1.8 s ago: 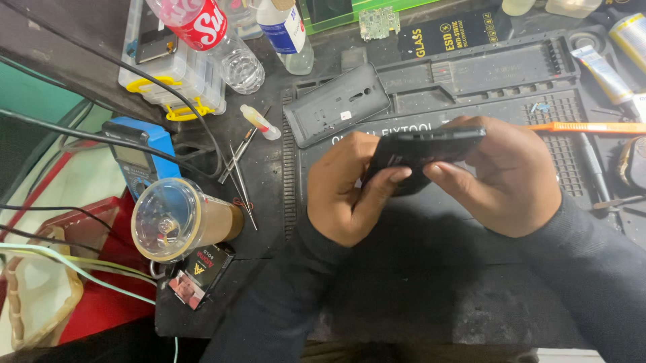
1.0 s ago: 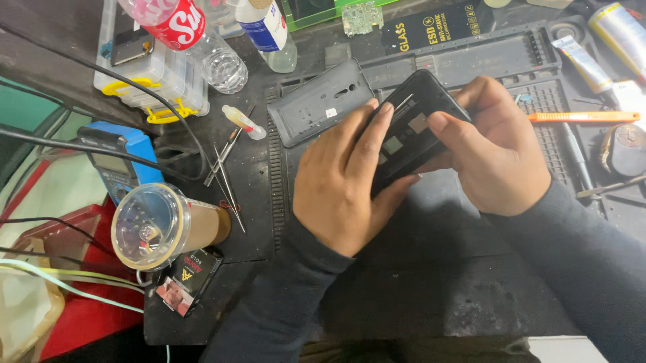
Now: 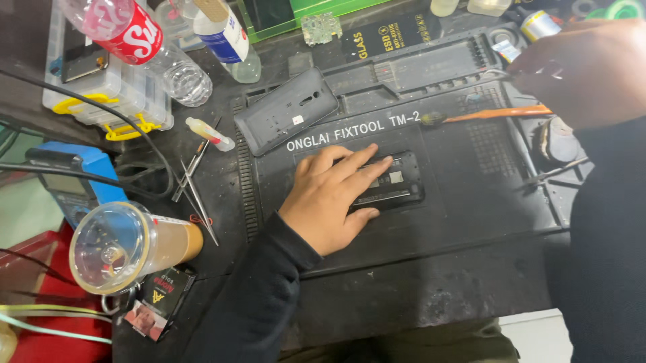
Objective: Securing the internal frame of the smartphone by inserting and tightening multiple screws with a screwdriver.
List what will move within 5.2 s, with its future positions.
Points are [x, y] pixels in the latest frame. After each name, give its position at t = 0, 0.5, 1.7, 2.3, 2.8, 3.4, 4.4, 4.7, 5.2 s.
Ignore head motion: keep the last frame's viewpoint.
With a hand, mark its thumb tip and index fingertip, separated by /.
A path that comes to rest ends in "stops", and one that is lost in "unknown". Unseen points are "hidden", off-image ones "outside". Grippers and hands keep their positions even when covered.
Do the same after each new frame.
gray precision screwdriver: [526, 151] [526, 151] [503, 52] [494, 46] [474, 49] [408, 92] [396, 116] [367, 113] [388, 95]
curved metal tweezers: [505, 76] [492, 94] stops
left hand: [374, 212]/[388, 161] [389, 209]/[378, 158] [298, 150]/[277, 129] [303, 154]/[286, 138] [272, 126]/[274, 125] [361, 146]/[347, 153] [359, 152]/[350, 157] [357, 150]/[348, 147] [303, 147]/[304, 139]
right hand: [514, 71]/[517, 75] [506, 140]/[530, 119] [500, 77]/[485, 37] [511, 24]/[485, 42] [489, 33]/[469, 27] [399, 119]/[472, 28] [433, 100]/[398, 123] [383, 129]/[448, 52] [407, 105]/[429, 51]

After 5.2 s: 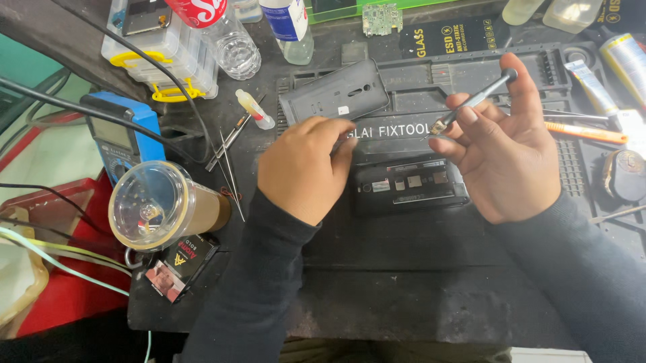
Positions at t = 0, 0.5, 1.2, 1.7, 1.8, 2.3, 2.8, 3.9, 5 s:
black smartphone with exposed internal frame: [411, 185] [395, 186] [383, 189] [384, 193] [384, 194] [379, 198] [385, 198] [387, 202] [406, 186]
gray precision screwdriver: [474, 100] [435, 128] [412, 144] [392, 161] [397, 162] [389, 169] [391, 166] [386, 175] [481, 116]
left hand: [348, 140]/[349, 131] [379, 211]/[370, 164] [380, 213]/[367, 181] [380, 215]/[372, 177] [379, 216]/[370, 175] [379, 216]/[370, 174] [378, 215]/[370, 174] [378, 215]/[373, 172] [325, 139]/[327, 121]
right hand: [467, 113]/[502, 60] [418, 161]/[456, 97] [404, 169]/[428, 120] [396, 164]/[403, 139] [399, 170]/[413, 158] [392, 168]/[432, 157] [403, 167]/[410, 152] [389, 169]/[431, 170] [463, 111]/[472, 105]

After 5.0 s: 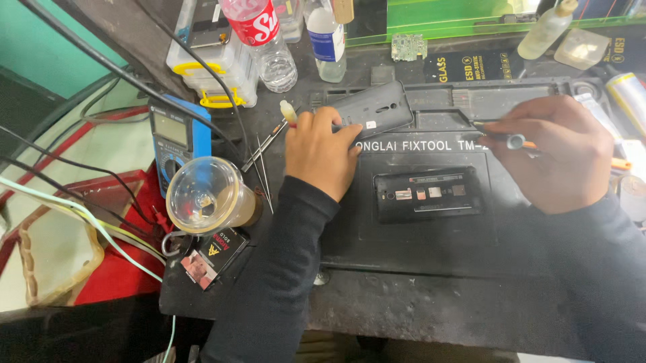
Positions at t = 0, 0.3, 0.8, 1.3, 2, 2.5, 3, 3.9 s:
black smartphone with exposed internal frame: [427, 195] [427, 195] [427, 195] [427, 195] [427, 195] [427, 195] [409, 194] [419, 199]
gray precision screwdriver: [500, 135] [519, 114] [517, 129] [512, 143] [502, 143] [436, 148] [427, 150] [406, 172]
left hand: [353, 149]/[357, 133] [355, 147]/[361, 133] [432, 156]/[419, 161] [434, 166]/[429, 169] [436, 168]/[431, 167] [386, 211]/[379, 177] [396, 221]/[380, 188] [397, 224]/[385, 183]
right hand: [483, 130]/[492, 125] [527, 110]/[518, 106] [478, 152]/[593, 91] [475, 156]/[562, 115] [464, 156]/[553, 115] [432, 167]/[455, 129] [422, 169]/[442, 131] [406, 168]/[467, 175]

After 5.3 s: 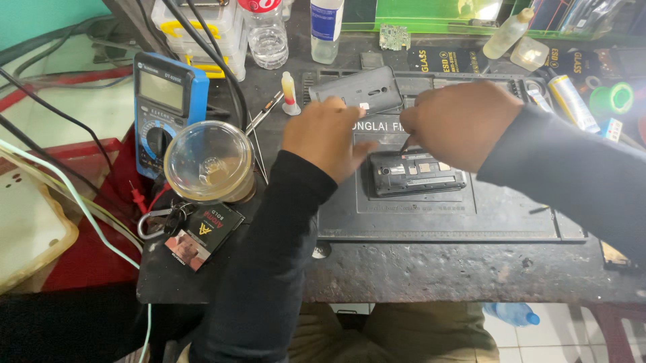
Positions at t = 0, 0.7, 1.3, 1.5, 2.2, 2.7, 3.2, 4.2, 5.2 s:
gray precision screwdriver: [409, 142] [483, 102] [478, 111] [475, 114] [494, 94] [506, 104] [512, 100] [512, 99] [503, 102]
left hand: [364, 147]/[359, 115] [346, 133]/[346, 109] [347, 105]/[348, 106] [349, 104]/[354, 107] [418, 114]/[411, 116] [444, 129]/[435, 130] [441, 127]/[432, 129] [444, 126]/[438, 128] [438, 128]/[438, 123]
right hand: [423, 131]/[430, 137] [472, 96]/[485, 96] [468, 106]/[475, 102] [469, 106]/[473, 103] [465, 114]/[522, 53] [466, 121]/[560, 73] [468, 122]/[558, 71] [470, 122]/[561, 75] [460, 117]/[553, 76]

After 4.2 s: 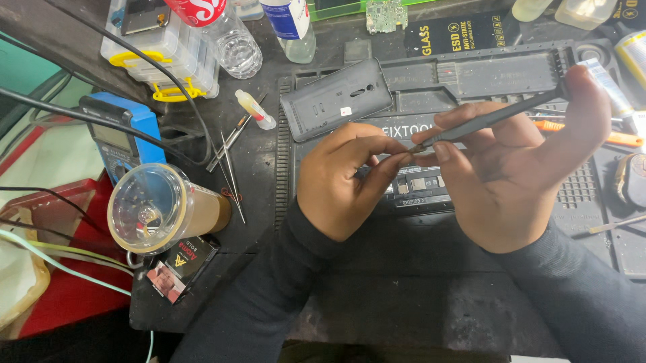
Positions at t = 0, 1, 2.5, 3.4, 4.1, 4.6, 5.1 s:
black smartphone with exposed internal frame: [416, 186] [416, 186] [404, 191] [401, 193] [386, 196] [386, 196] [394, 197]
gray precision screwdriver: [489, 119] [484, 119] [406, 187] [405, 194] [398, 205] [392, 212] [401, 206]
left hand: [405, 155]/[402, 154] [402, 154]/[405, 145] [382, 213]/[371, 168] stops
right hand: [442, 146]/[553, 86] [434, 136]/[548, 83] [399, 206]/[414, 161] [401, 209]/[406, 170] [411, 214]/[414, 192] [412, 213]/[428, 198] [409, 208]/[456, 205]

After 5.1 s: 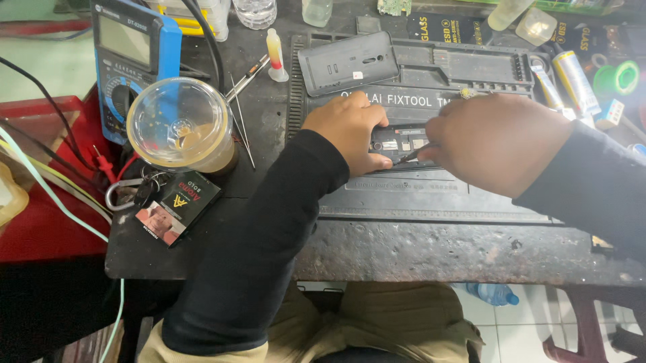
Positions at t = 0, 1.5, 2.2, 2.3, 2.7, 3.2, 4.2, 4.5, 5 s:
black smartphone with exposed internal frame: [408, 147] [484, 115] stops
gray precision screwdriver: [413, 155] [386, 94] [418, 99] [415, 100] [420, 100] [443, 106] [509, 68] [500, 70] [501, 69]
left hand: [390, 166]/[379, 128] [340, 96]/[349, 84] [342, 77]/[342, 75] [346, 78]/[349, 75] [351, 78]/[351, 75] [357, 76]/[351, 77] [426, 94]/[421, 94] stops
right hand: [424, 155]/[458, 156] [397, 110]/[394, 95] [435, 115]/[430, 102] [428, 111]/[426, 100] [432, 111]/[431, 99] [435, 106]/[441, 100] [460, 84]/[577, 47] [454, 87]/[563, 45] [454, 89]/[562, 46]

